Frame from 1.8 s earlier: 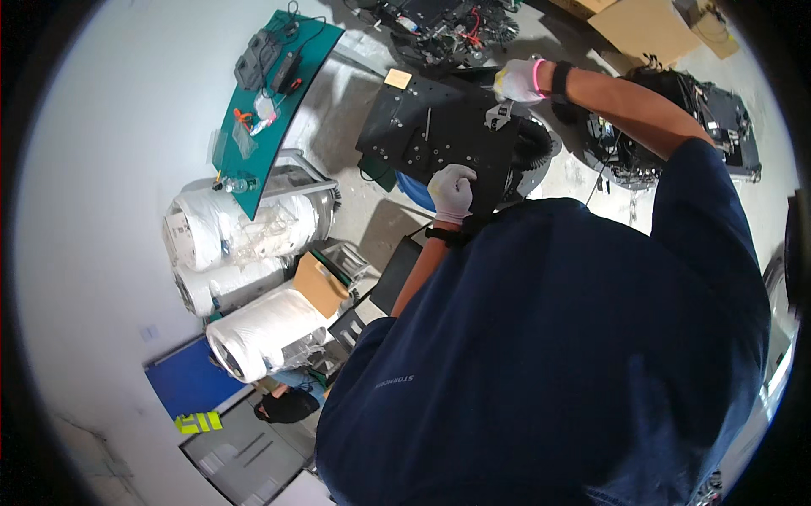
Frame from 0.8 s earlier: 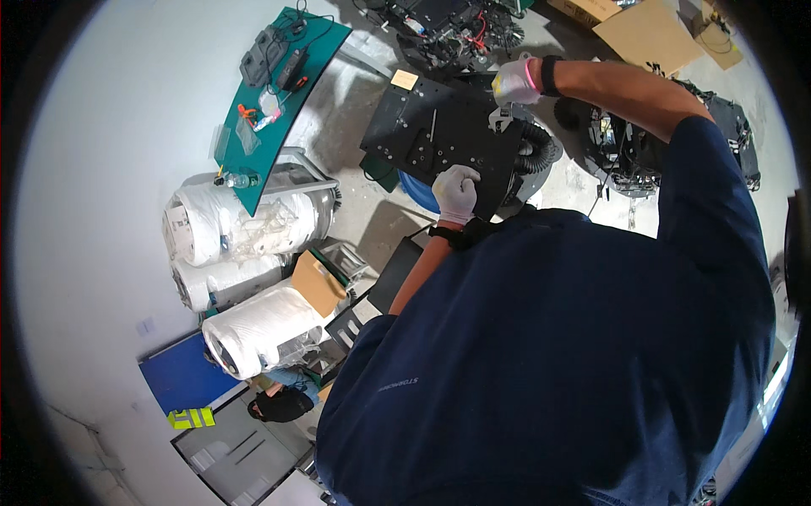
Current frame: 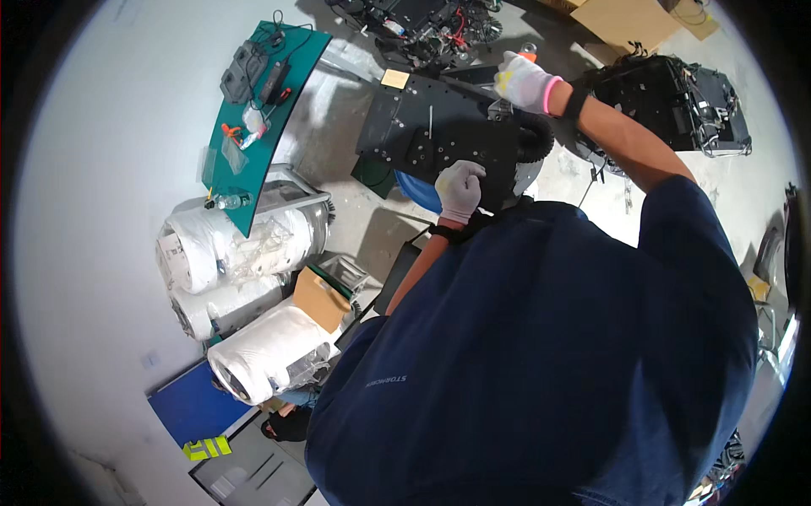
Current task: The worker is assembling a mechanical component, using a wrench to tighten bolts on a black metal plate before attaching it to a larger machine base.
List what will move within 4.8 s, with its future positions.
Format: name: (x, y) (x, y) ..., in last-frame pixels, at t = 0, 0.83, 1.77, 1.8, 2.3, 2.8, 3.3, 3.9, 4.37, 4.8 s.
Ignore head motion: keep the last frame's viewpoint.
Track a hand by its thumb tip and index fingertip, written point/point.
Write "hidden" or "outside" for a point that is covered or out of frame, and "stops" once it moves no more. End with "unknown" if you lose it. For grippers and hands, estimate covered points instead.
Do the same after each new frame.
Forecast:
adjustable wrench with orange handle: (511, 89) (555, 121) (540, 202) (539, 202) (541, 199) (519, 157) (514, 146) (517, 144) (528, 140) (530, 122)
left hand: (471, 175)/(480, 175) (485, 180)/(494, 186) (483, 225)/(486, 221) (483, 227)/(486, 222) (484, 222)/(492, 221) (489, 203)/(490, 205) (487, 199)/(488, 198) (486, 196)/(488, 201) (481, 196)/(487, 201) (479, 189)/(487, 193)
right hand: (513, 94)/(511, 92) (552, 125)/(553, 113) (527, 205)/(541, 197) (527, 205)/(541, 198) (528, 202)/(544, 193) (509, 169)/(534, 143) (506, 158)/(528, 135) (511, 156)/(527, 128) (534, 156)/(526, 119) (547, 133)/(517, 110)

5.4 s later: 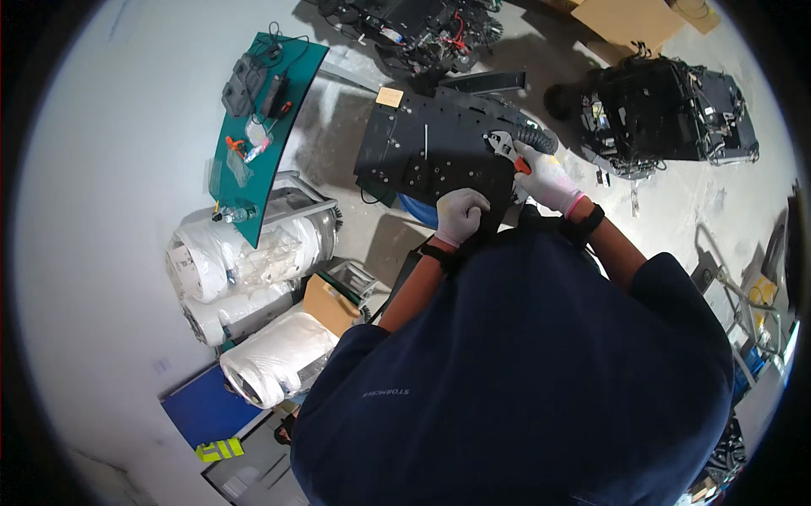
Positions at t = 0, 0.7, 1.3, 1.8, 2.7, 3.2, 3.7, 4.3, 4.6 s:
adjustable wrench with orange handle: (517, 161) (515, 165) (525, 148) (524, 153) (526, 136) (522, 136) (523, 136) (518, 122) (502, 115)
right hand: (522, 174)/(518, 143) (519, 180)/(520, 147) (539, 164)/(515, 132) (531, 169)/(517, 136) (540, 142)/(507, 122) (514, 134)/(524, 130) (504, 136)/(527, 133) (497, 132)/(518, 111) (498, 131)/(499, 106)

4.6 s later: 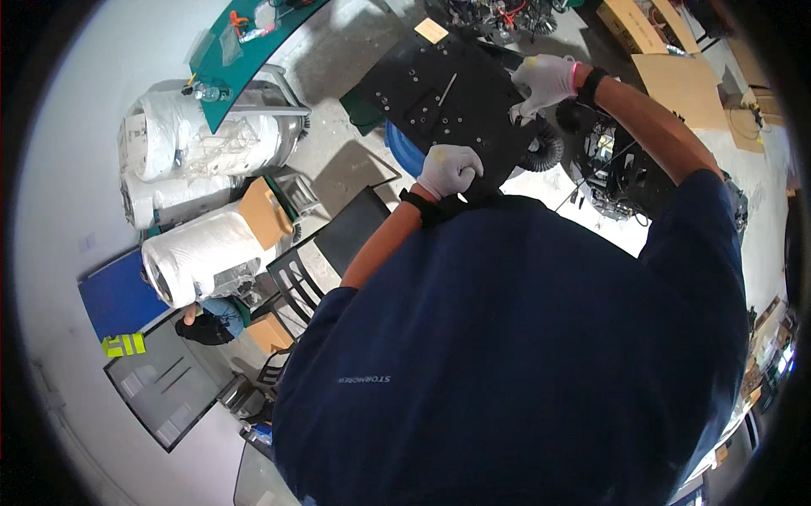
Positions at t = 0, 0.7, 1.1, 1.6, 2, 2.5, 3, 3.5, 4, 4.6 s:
adjustable wrench with orange handle: (533, 101) (565, 129) (541, 151) (543, 141) (544, 140) (541, 136) (546, 114) (560, 133) (548, 152) (549, 122)
left hand: (467, 166)/(475, 172) (469, 170)/(475, 176) (474, 171)/(480, 176) (477, 173)/(482, 179) (478, 173)/(481, 178) (473, 171)/(477, 175) (472, 162)/(476, 166) (471, 165)/(476, 168) (474, 165)/(479, 168) (484, 171)/(489, 176)
right hand: (523, 113)/(535, 92) (562, 116)/(568, 134) (543, 142)/(548, 157) (525, 127)/(548, 144) (534, 127)/(548, 147) (529, 126)/(548, 140) (529, 114)/(552, 110) (549, 127)/(561, 134) (534, 149)/(547, 156) (535, 114)/(552, 117)

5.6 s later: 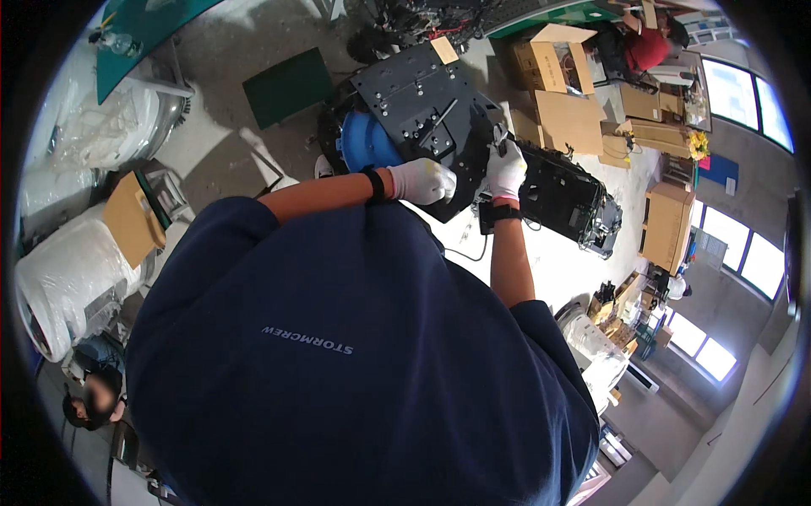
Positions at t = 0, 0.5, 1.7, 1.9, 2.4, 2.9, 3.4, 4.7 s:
adjustable wrench with orange handle: (499, 151) (502, 170) (487, 139) (483, 135) (479, 135) (450, 150) (474, 172) (473, 197)
left hand: (442, 192)/(443, 197) (440, 192)/(441, 198) (427, 184)/(432, 189) (428, 184)/(432, 189) (436, 188)/(441, 192) (433, 202)/(435, 207) (426, 185)/(430, 192) (416, 191)/(421, 203)
right hand: (494, 147)/(498, 144) (510, 152)/(506, 147) (481, 134)/(485, 125) (477, 132)/(480, 124) (468, 132)/(474, 123) (445, 150)/(451, 141) (464, 166)/(467, 166) (473, 187)/(474, 187)

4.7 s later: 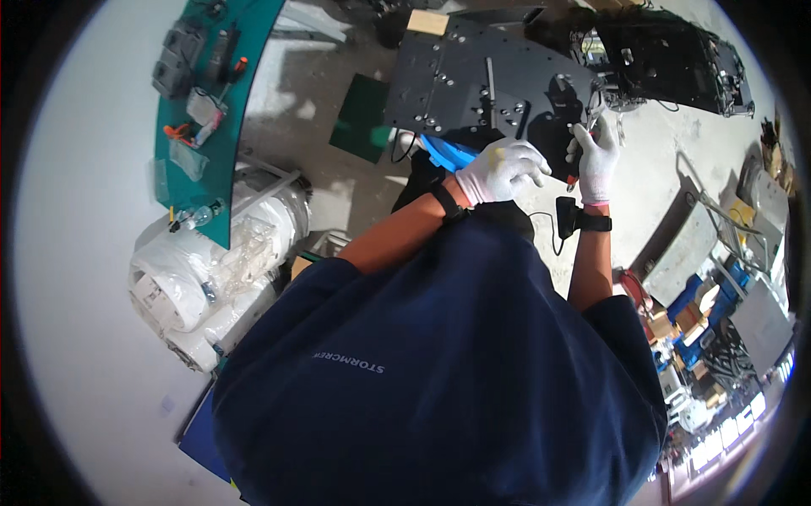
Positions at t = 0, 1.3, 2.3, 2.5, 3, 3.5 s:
adjustable wrench with orange handle: (585, 134) (581, 146) (589, 117) (577, 136) (586, 157) (563, 178)
left hand: (523, 169)/(534, 180) (413, 148)/(418, 150) (401, 173)/(406, 167) (400, 170)/(402, 161) (406, 128)/(394, 112) (375, 124)/(363, 103)
right hand: (578, 124)/(580, 121) (573, 143)/(598, 121) (579, 110)/(601, 92) (572, 135)/(592, 115) (582, 154)/(604, 143) (566, 169)/(563, 168)

